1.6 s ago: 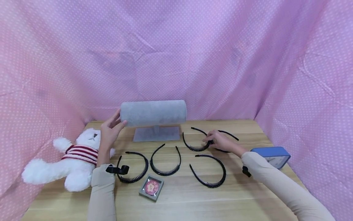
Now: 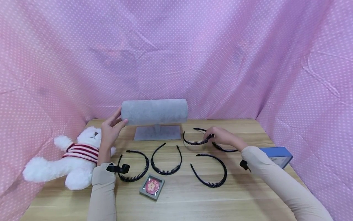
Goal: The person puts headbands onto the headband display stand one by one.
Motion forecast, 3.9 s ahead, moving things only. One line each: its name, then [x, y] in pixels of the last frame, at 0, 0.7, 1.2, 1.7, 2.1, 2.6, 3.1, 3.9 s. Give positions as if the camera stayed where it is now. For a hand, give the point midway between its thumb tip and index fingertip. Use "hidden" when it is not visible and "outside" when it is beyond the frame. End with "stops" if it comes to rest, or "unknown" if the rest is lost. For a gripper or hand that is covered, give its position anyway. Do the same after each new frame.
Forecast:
black toothed headband: [197, 143] [199, 130] [204, 120] [209, 109] [209, 103] [199, 104] [191, 106] [186, 108]
right hand: [206, 142] [207, 130] [212, 122] [217, 114] [213, 109] [200, 108] [191, 108] [185, 106]

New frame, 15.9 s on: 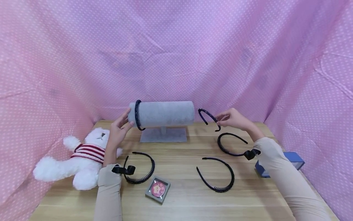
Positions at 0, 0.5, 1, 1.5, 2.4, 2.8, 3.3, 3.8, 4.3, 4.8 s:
black toothed headband: [210, 114] [203, 108] [196, 110] [193, 110] [191, 111] [189, 112] [181, 112] [177, 112] [169, 113] [162, 113]
right hand: [216, 122] [207, 114] [198, 115] [194, 115] [189, 108] [186, 108] [178, 110] [174, 110] [166, 109] [159, 108]

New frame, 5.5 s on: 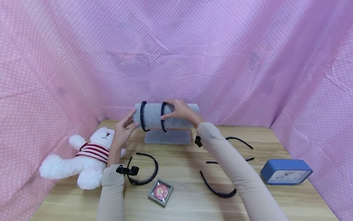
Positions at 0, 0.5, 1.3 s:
black toothed headband: [162, 115] [158, 114] [151, 115]

